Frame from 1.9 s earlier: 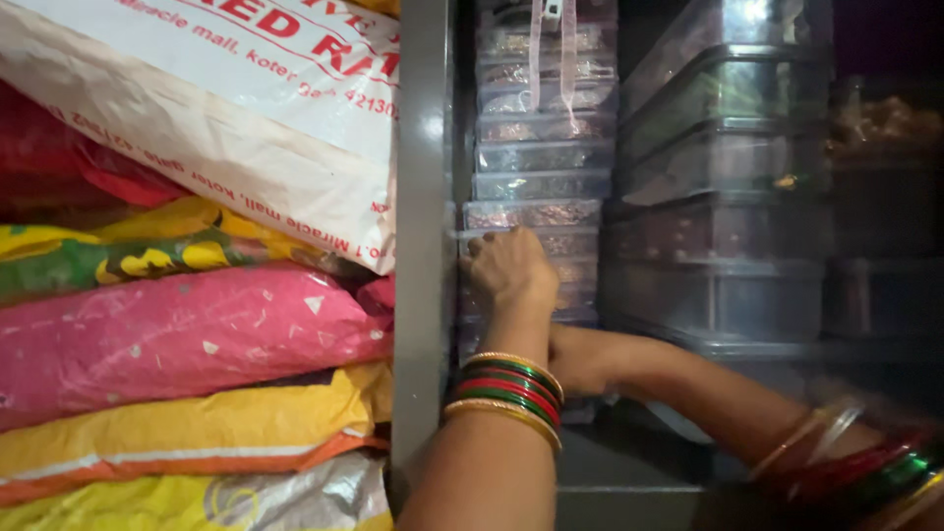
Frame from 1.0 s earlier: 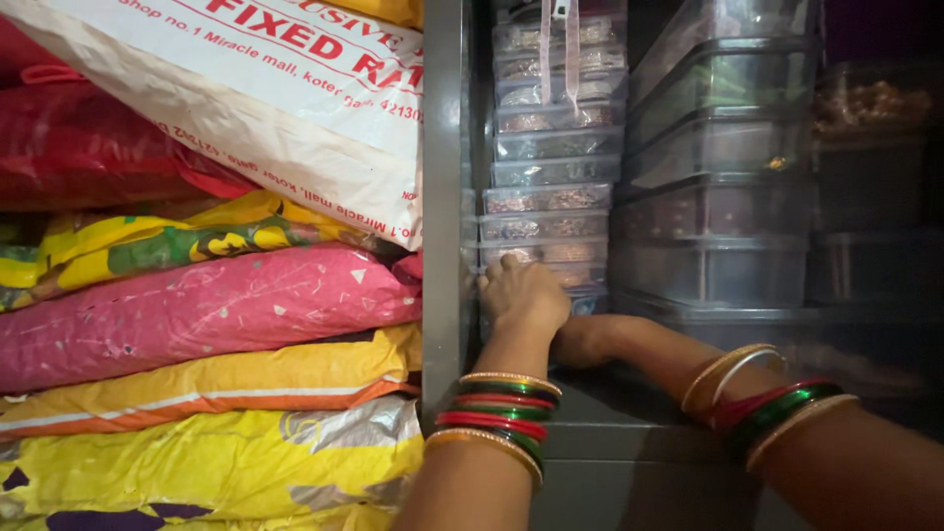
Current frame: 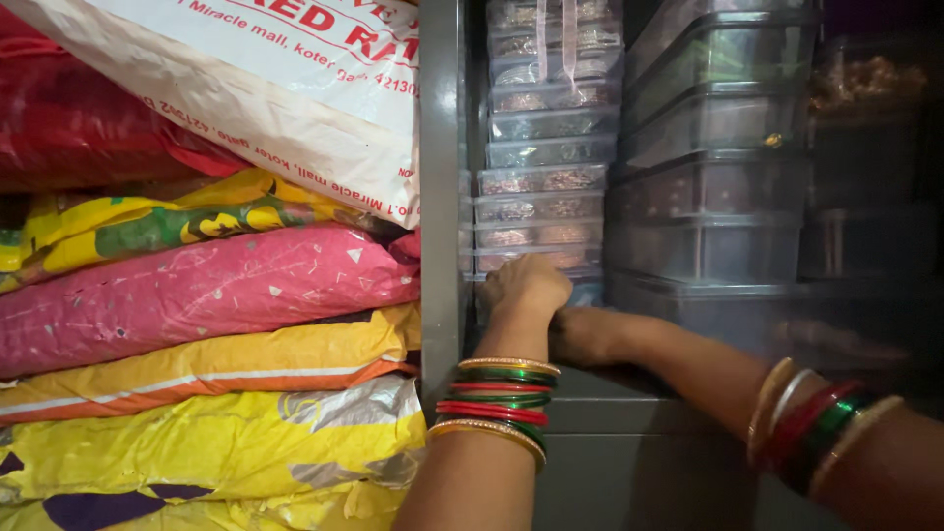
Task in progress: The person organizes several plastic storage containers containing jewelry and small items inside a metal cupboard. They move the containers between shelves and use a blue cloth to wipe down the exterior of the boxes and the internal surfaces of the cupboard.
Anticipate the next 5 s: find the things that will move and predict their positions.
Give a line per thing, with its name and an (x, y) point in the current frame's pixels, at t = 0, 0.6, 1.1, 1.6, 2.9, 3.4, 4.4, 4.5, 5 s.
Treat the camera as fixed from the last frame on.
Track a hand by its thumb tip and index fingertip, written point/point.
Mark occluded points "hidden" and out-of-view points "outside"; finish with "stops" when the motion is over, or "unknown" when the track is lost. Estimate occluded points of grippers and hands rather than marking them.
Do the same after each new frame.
blue and white cloth: (586, 295) (594, 293) (595, 296) (593, 299) hidden hidden (598, 291) (591, 300) (598, 281)
left hand: (552, 280)/(542, 277) (555, 282)/(540, 275) (556, 282)/(533, 274) (555, 286)/(537, 272) (552, 278)/(535, 269) (552, 280)/(538, 274) (555, 279)/(537, 271) (553, 278)/(537, 271) (560, 261)/(537, 263)

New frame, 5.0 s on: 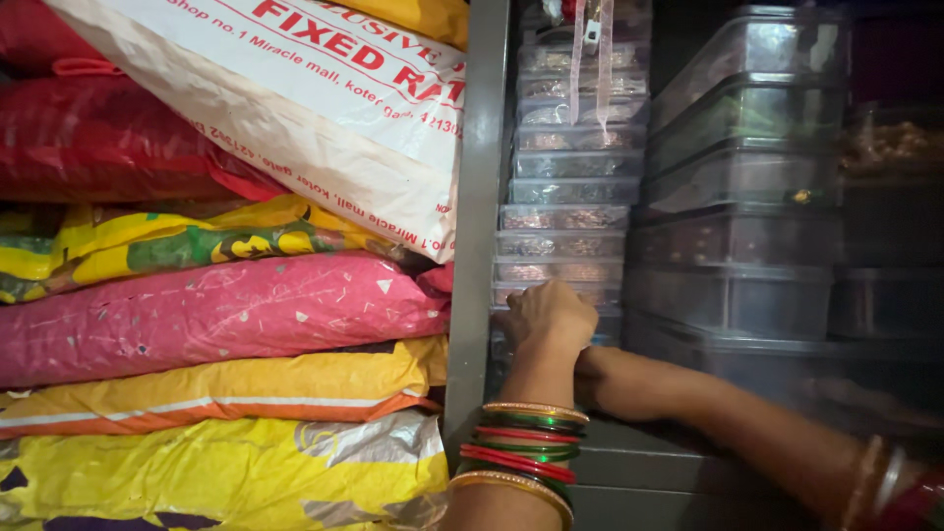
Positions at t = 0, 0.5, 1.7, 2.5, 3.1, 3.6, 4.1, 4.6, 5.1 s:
blue and white cloth: (625, 323) (636, 301) (652, 208) (683, 139) (691, 103) (749, 91) (733, 66) (691, 48) (746, 33)
left hand: (588, 301)/(562, 300) (597, 285)/(581, 292) (814, 327)/(690, 246) (788, 295)/(654, 228) (802, 288)/(674, 194) (813, 217)/(704, 126) (804, 211)/(705, 120) (792, 170)/(681, 94) (814, 133)/(721, 50)
right hand: (567, 396)/(554, 380) (647, 373)/(641, 374) (714, 231)/(669, 218) (734, 174)/(686, 145) (759, 106)/(721, 76) (820, 92)/(773, 67) (807, 69)/(769, 49) (743, 55)/(714, 36) (799, 34)/(784, 17)

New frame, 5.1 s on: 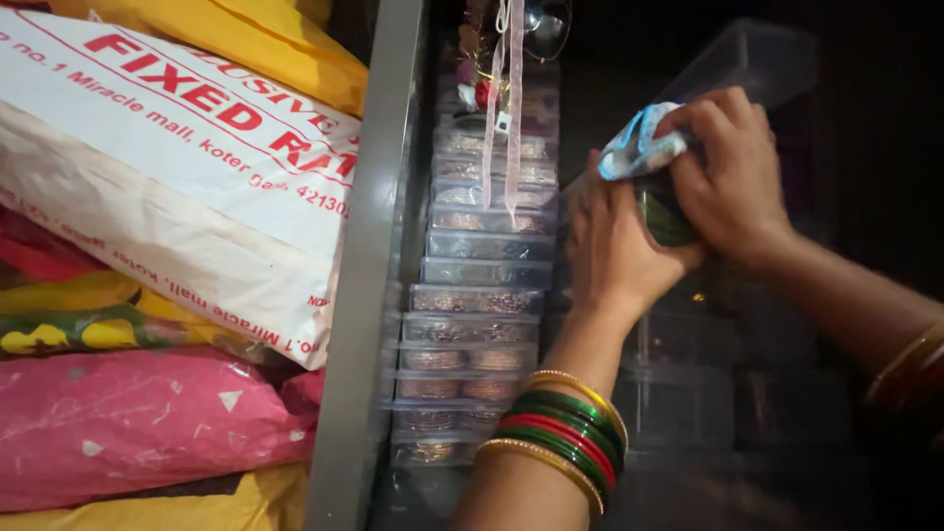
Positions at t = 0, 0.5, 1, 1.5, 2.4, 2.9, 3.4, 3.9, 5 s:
blue and white cloth: (640, 143) (591, 154) (601, 140) (621, 132) (698, 141) (747, 130) (782, 158) (780, 154) (744, 172)
left hand: (705, 242)/(619, 156) (710, 247)/(609, 139) (710, 245)/(614, 140) (701, 247)/(625, 148) (666, 206)/(627, 152) (664, 222)/(669, 159) (676, 228)/(694, 175) (677, 225)/(701, 175) (720, 222)/(713, 165)
right hand: (685, 150)/(672, 133) (631, 117)/(622, 115) (628, 126)/(623, 118) (662, 155)/(655, 133) (715, 177)/(708, 146) (737, 204)/(747, 158) (775, 214)/(775, 174) (783, 213)/(777, 179) (775, 204)/(765, 189)

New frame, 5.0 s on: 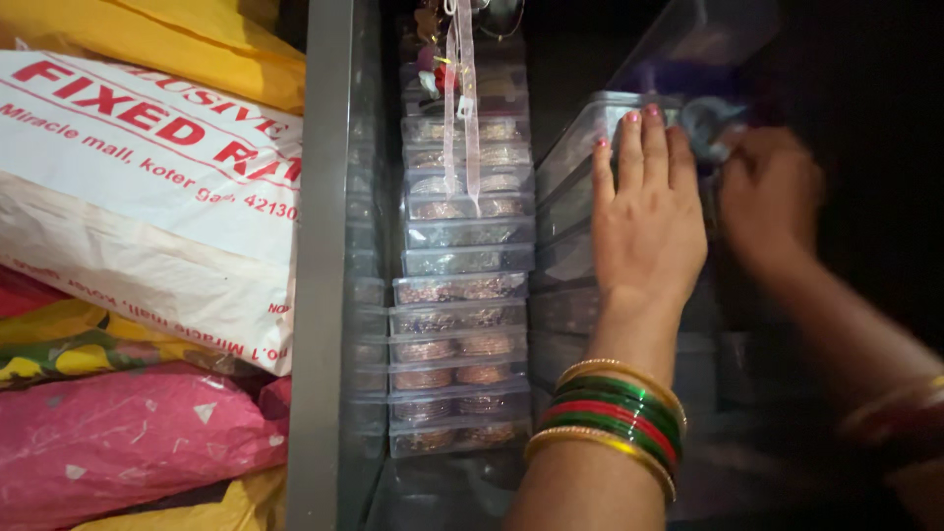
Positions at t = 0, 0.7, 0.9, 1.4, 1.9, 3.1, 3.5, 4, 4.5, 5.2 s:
blue and white cloth: (711, 128) (719, 110) (761, 105) (791, 201) (769, 231) (747, 261) (684, 356) (690, 343) (708, 344) (709, 332)
left hand: (683, 183)/(671, 125) (684, 185)/(675, 127) (690, 192)/(681, 129) (686, 186)/(694, 133) (737, 219)/(719, 169) (747, 218)/(738, 164) (740, 210)/(731, 173) (723, 242)/(728, 173) (715, 254)/(722, 182) (723, 255)/(723, 190)
right hand: (744, 159)/(734, 144) (727, 156)/(736, 143) (759, 177)/(770, 146) (767, 238)/(786, 223) (746, 251)/(762, 238) (745, 279)/(751, 266) (693, 360)/(687, 342) (699, 352)/(688, 341) (711, 351)/(712, 336) (723, 345)/(722, 318)

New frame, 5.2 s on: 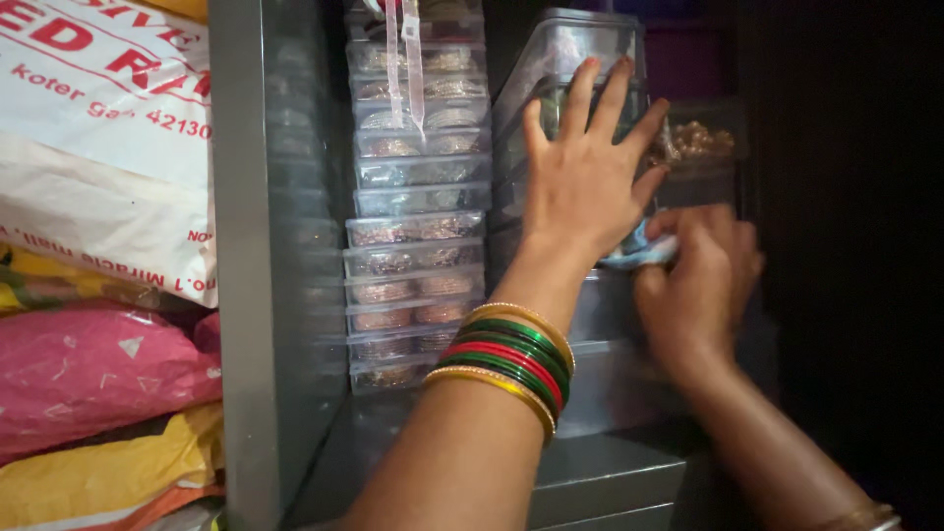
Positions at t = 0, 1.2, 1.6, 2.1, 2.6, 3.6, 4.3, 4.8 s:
blue and white cloth: (642, 248) (624, 174) (603, 90) (634, 71) (628, 62) (602, 110) (621, 74) (633, 61)
left hand: (658, 170)/(660, 100) (619, 109)/(601, 57) (606, 112)/(571, 54) (572, 114)/(554, 55) (572, 120)/(552, 57) (561, 114)/(547, 56) (568, 119)/(541, 63) (554, 125)/(531, 77)
right hand: (655, 260)/(654, 233) (625, 211)/(606, 168) (615, 139)/(608, 99) (644, 107)/(637, 70) (636, 94)/(618, 47) (623, 147)/(609, 90) (644, 129)/(627, 64) (649, 118)/(636, 46)

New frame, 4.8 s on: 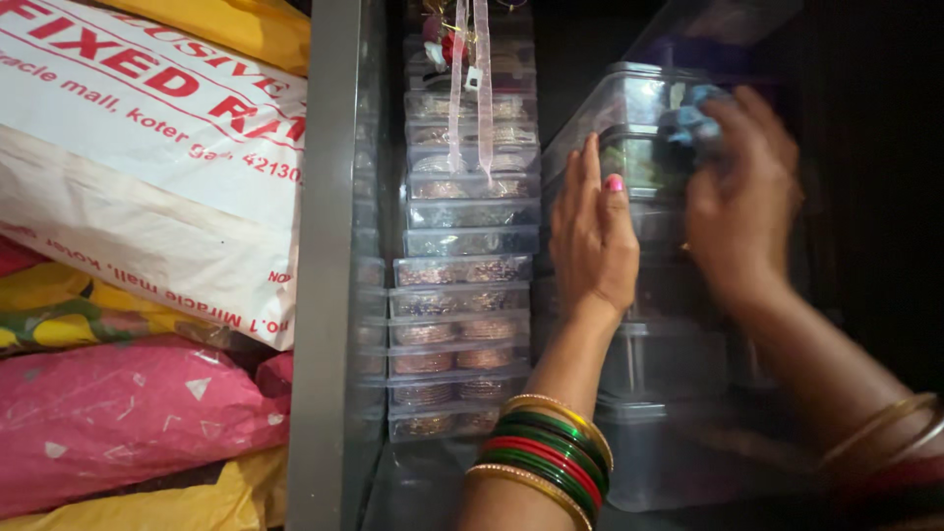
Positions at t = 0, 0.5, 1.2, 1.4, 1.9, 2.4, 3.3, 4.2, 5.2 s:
blue and white cloth: (693, 119) (694, 124) (607, 161) (652, 115) (637, 125) (641, 116) (668, 93) (596, 94) (662, 86)
right hand: (708, 174)/(698, 106) (706, 179)/(695, 116) (645, 214)/(617, 167) (681, 176)/(652, 119) (673, 183)/(643, 125) (676, 151)/(640, 113) (696, 143)/(674, 94) (651, 132)/(627, 97) (693, 122)/(662, 67)

